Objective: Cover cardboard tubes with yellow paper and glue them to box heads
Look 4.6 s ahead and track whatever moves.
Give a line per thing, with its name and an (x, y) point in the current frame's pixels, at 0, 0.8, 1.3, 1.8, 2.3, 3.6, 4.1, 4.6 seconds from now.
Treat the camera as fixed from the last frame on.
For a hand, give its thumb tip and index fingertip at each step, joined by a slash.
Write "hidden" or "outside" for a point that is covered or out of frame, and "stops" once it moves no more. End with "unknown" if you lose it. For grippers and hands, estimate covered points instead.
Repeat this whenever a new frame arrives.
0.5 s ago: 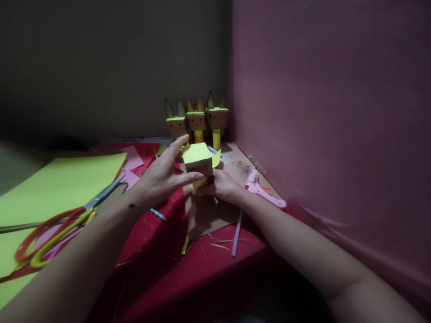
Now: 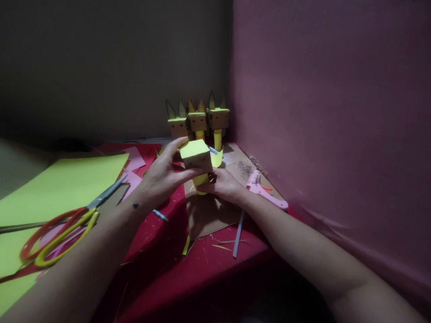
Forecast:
cardboard box head with yellow tube, without ears: (197, 163) (190, 164) (191, 164) (192, 166) (190, 171) (191, 174) stops
pink hot glue gun: (261, 190) (261, 190) (261, 190) (261, 190) (255, 189) (237, 200) (236, 201) (235, 206)
left hand: (203, 172)/(189, 139) (188, 152)/(190, 148) (190, 152)/(192, 152) (189, 154)/(191, 155) (187, 158)/(184, 152) (192, 162)/(177, 150) (194, 165)/(176, 147) (195, 166)/(178, 149)
right hand: (196, 190)/(195, 179) (192, 186)/(193, 171) (192, 187)/(196, 172) (192, 190)/(200, 173) (258, 195)/(255, 177) (236, 219)/(227, 201) (234, 219)/(229, 209) (231, 215)/(228, 215)

